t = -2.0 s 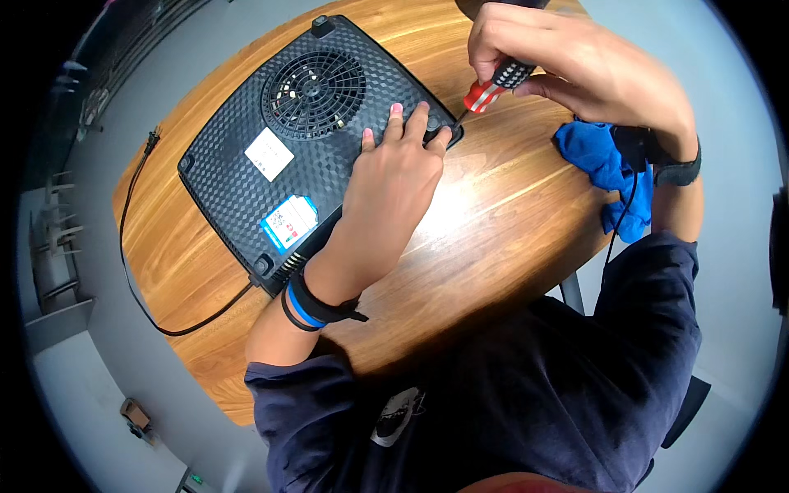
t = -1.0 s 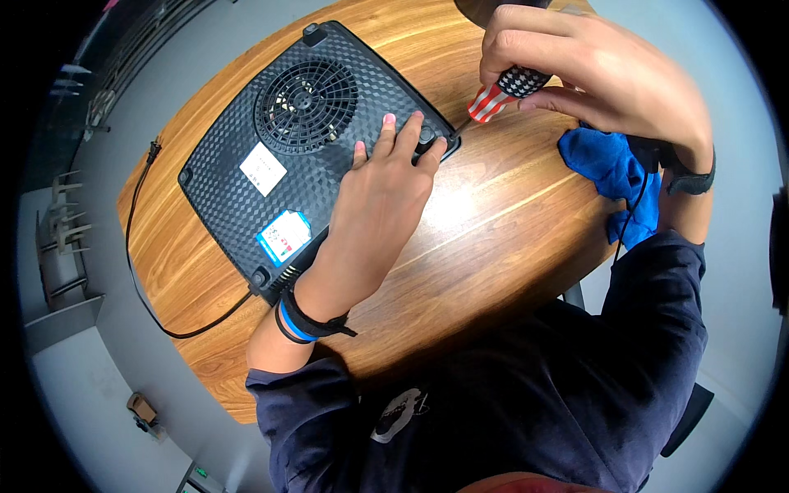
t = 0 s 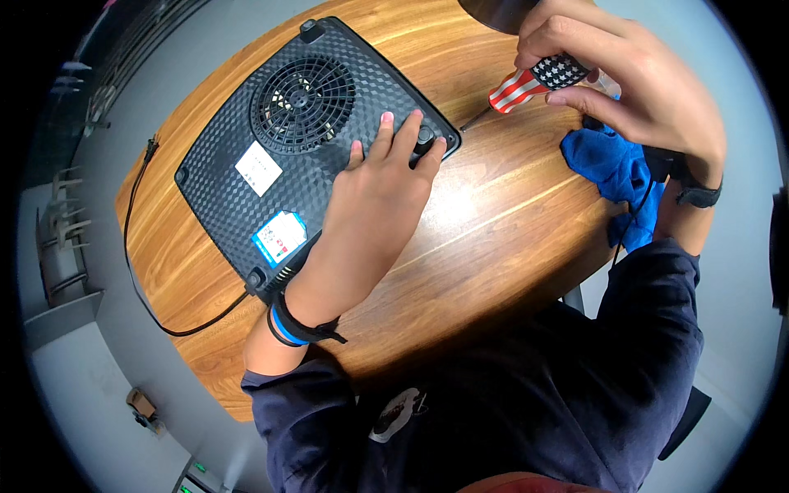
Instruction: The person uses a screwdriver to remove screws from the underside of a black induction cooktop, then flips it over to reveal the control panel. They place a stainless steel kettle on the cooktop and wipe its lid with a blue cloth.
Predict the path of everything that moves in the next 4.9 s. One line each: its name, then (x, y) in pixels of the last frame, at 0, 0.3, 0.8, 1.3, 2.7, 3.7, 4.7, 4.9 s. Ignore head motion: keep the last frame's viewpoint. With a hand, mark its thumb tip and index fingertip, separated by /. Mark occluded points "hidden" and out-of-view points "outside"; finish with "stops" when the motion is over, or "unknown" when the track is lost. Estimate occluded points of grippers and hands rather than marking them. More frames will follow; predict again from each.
black induction cooktop: (309, 155) (307, 157) (307, 157) (307, 157) (307, 157) (318, 156) (332, 209) (331, 208)
stars-and-stripes screwdriver: (520, 88) (520, 69) (492, 62) (485, 63) (480, 69) outside (476, 33) (464, 38)
small metal screw: hidden (426, 118) (376, 121) (371, 123) (366, 127) (398, 25) (410, 71) (407, 80)
left hand: (410, 176)/(435, 140) (426, 155)/(405, 127) (389, 126)/(376, 109) (385, 125)/(369, 102) (378, 127)/(366, 95) (339, 87)/(298, 47) (400, 155)/(401, 127) (403, 144)/(403, 124)
right hand: (549, 105)/(538, 68) (567, 84)/(546, 38) (553, 68)/(535, 21) (548, 71)/(531, 24) (528, 82)/(514, 35) (518, 8)/outside (505, 39)/(502, 2) (498, 40)/(488, 6)

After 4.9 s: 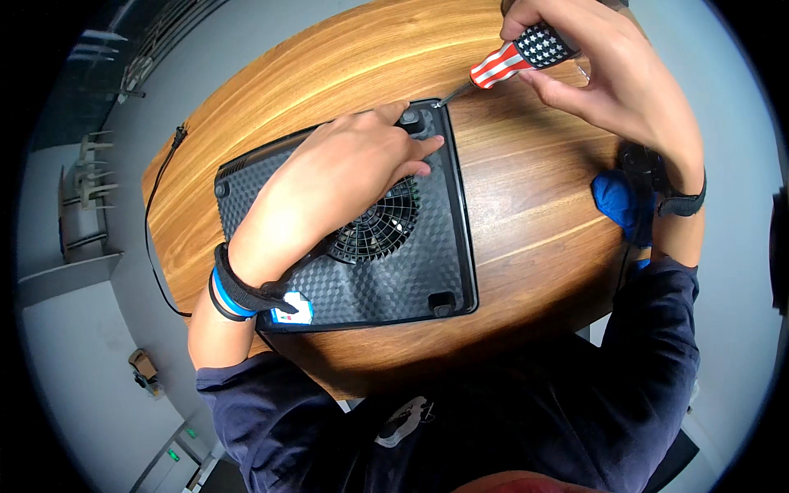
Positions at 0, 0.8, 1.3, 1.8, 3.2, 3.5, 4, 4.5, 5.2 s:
stars-and-stripes screwdriver: (502, 65) (437, 64) (433, 65) (452, 59) (447, 68) (440, 69) (435, 78) (444, 72) (450, 76)
right hand: (538, 70)/(530, 32) (440, 57)/(434, 14) (424, 60)/(458, 7) (451, 59)/(507, 5) (471, 48)/(485, 14) (458, 63)/(427, 9) (423, 44)/outside (472, 63)/(461, 26) (468, 67)/(472, 24)

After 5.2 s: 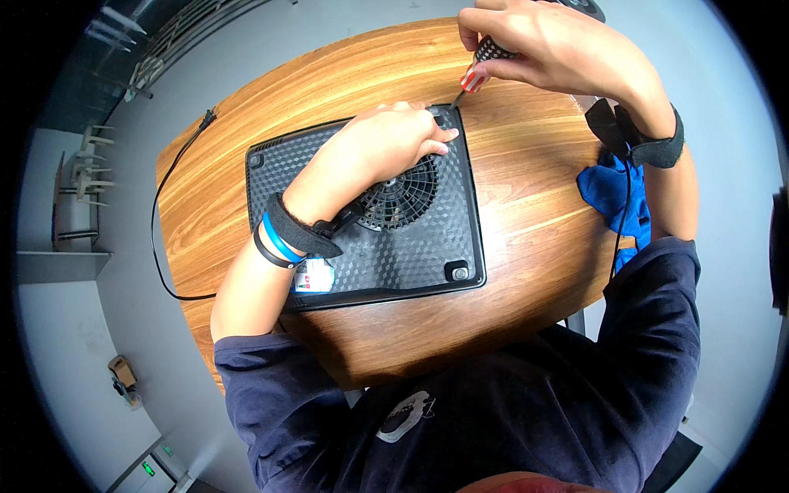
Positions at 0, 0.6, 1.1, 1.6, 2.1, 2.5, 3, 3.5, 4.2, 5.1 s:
black induction cooktop: (367, 208) (367, 208) (366, 208) (366, 208) (365, 210) (364, 207) (372, 192) (377, 156) stops
stars-and-stripes screwdriver: (475, 74) (475, 75) (476, 77) (498, 49) (503, 90) (487, 102) (498, 108) stops
right hand: (484, 71)/(487, 43) (474, 62)/(497, 41) (474, 56)/(514, 37) (493, 18)/(540, 10) (515, 105)/(535, 86) (495, 133)/(505, 102) (598, 80)/(603, 79) (608, 110)/(606, 101) (592, 99)/(598, 96) (457, 145)/(460, 116)

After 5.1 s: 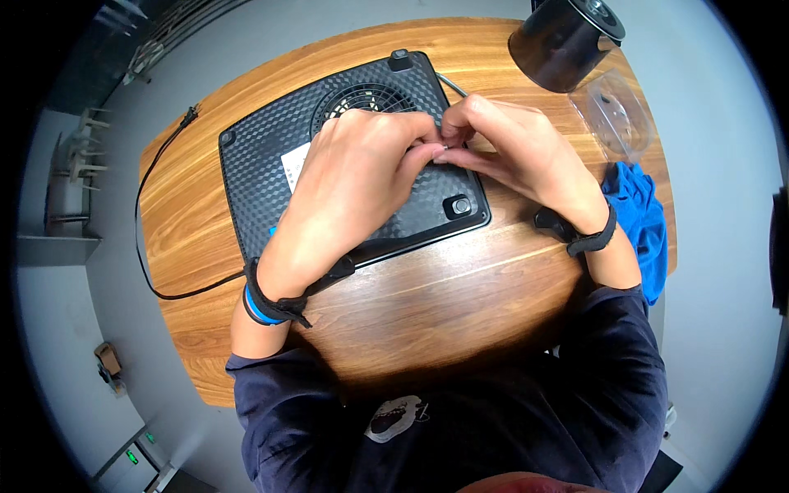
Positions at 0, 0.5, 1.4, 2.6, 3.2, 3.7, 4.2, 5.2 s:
stars-and-stripes screwdriver: (459, 90) (494, 114) (488, 122) (486, 110) (552, 90) (568, 159) (553, 160) (526, 165)
small metal screw: (444, 147) (411, 144) (384, 126) (380, 108) (464, 78) (493, 164) (486, 169) hidden
left hand: (432, 149)/(430, 137) (400, 148)/(394, 141) (376, 129)/(364, 122) (341, 121)/(345, 107) (372, 225)/(436, 189) (412, 192)/(460, 145) (436, 203)/(470, 173) (427, 183)/(473, 169)
right hand: (446, 162)/(453, 129) (502, 131)/(504, 105) (494, 139)/(493, 109) (492, 125)/(491, 101) (560, 103)/(560, 78) (586, 170)/(583, 147) (568, 160)/(568, 141) (550, 156)/(537, 135)

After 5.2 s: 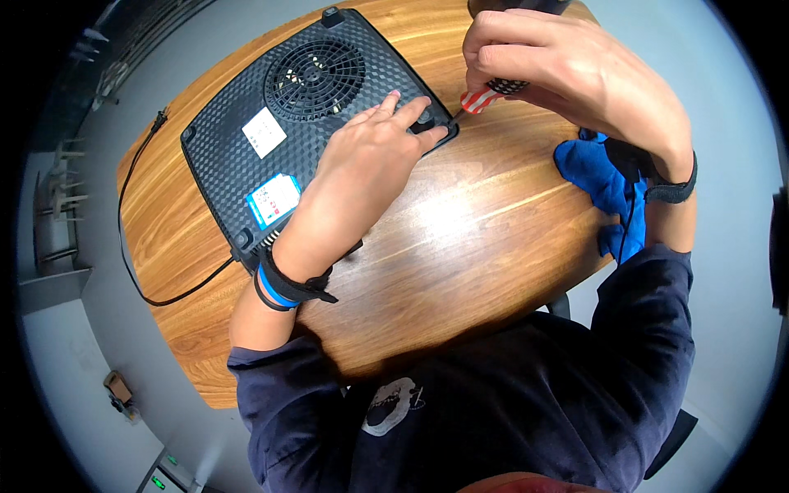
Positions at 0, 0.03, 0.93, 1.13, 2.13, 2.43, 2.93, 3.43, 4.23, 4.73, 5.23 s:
stars-and-stripes screwdriver: (483, 96) (483, 95) (484, 82) (478, 82) (478, 93) (483, 84) (479, 87) (479, 86) (477, 87) (480, 94) (497, 86)
right hand: (510, 87)/(493, 69) (507, 86)/(496, 68) (509, 70)/(514, 43) (479, 70)/(495, 38) (492, 93)/(480, 64) (492, 75)/(509, 45) (486, 79)/(496, 48) (479, 87)/(505, 56) (465, 84)/(498, 58) (462, 83)/(496, 55) (502, 81)/(516, 42)

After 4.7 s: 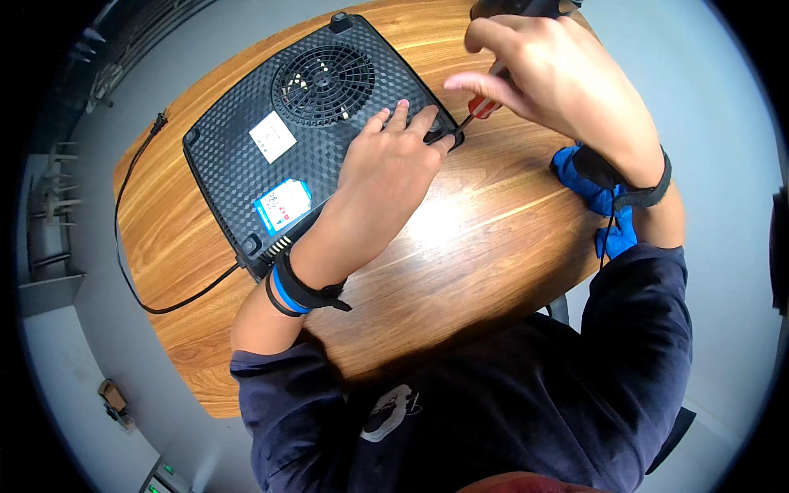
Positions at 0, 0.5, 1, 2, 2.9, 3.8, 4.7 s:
stars-and-stripes screwdriver: (487, 100) (504, 93) (491, 90) (492, 95) (500, 97) (522, 115) (512, 79)
left hand: (414, 154)/(448, 135) (412, 155)/(447, 134) (409, 157)/(445, 135) (407, 159)/(446, 136) (450, 138)/(439, 122) (451, 140)/(446, 127) (440, 158)/(450, 124)
right hand: (471, 90)/(503, 62) (510, 89)/(524, 52) (481, 92)/(505, 53) (495, 113)/(498, 63) (502, 118)/(507, 71) (542, 135)/(541, 99) (535, 94)/(540, 78)

